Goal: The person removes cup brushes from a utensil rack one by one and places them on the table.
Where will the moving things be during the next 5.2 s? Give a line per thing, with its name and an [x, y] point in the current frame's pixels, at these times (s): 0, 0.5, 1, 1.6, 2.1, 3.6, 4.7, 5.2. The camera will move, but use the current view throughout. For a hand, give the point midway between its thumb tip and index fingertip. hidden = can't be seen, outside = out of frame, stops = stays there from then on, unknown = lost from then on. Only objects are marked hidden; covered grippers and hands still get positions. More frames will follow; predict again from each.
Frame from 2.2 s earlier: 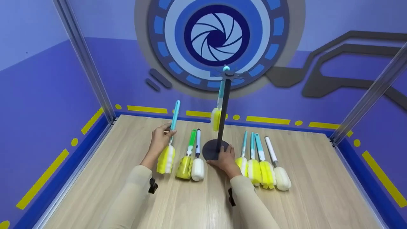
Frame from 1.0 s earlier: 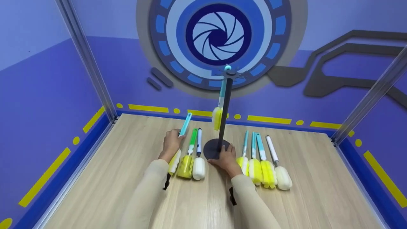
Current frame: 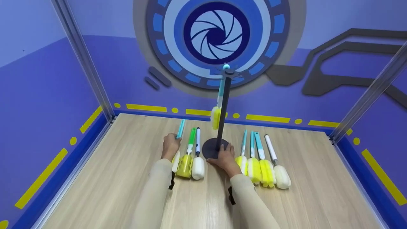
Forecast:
left hand: [183, 142] [183, 143] [182, 140] [183, 142] [184, 143] [184, 141] [217, 101] [225, 95]

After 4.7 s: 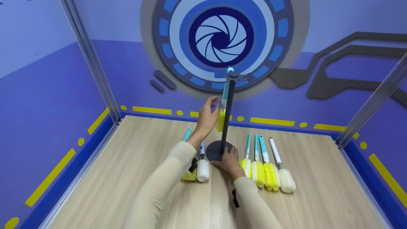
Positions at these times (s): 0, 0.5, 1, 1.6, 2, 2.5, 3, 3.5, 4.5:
teal-handled cup brush with ridged yellow sponge: [225, 102] [224, 102] [224, 102] [222, 102] [220, 101] [217, 99] [215, 103] [204, 110] [180, 123]
left hand: [222, 104] [229, 98] [229, 99] [226, 100] [225, 98] [222, 96] [219, 98] [209, 104] [185, 116]

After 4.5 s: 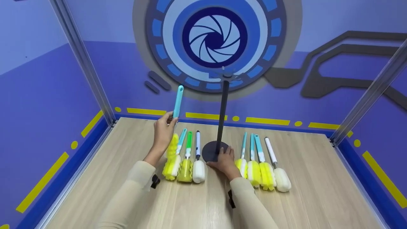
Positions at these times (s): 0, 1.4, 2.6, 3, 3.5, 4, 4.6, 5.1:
teal-handled cup brush with ridged yellow sponge: [175, 124] [156, 139] [160, 150] [162, 147] [165, 149] stops
left hand: [180, 117] [160, 132] [165, 146] [167, 142] [170, 143] [173, 145] stops

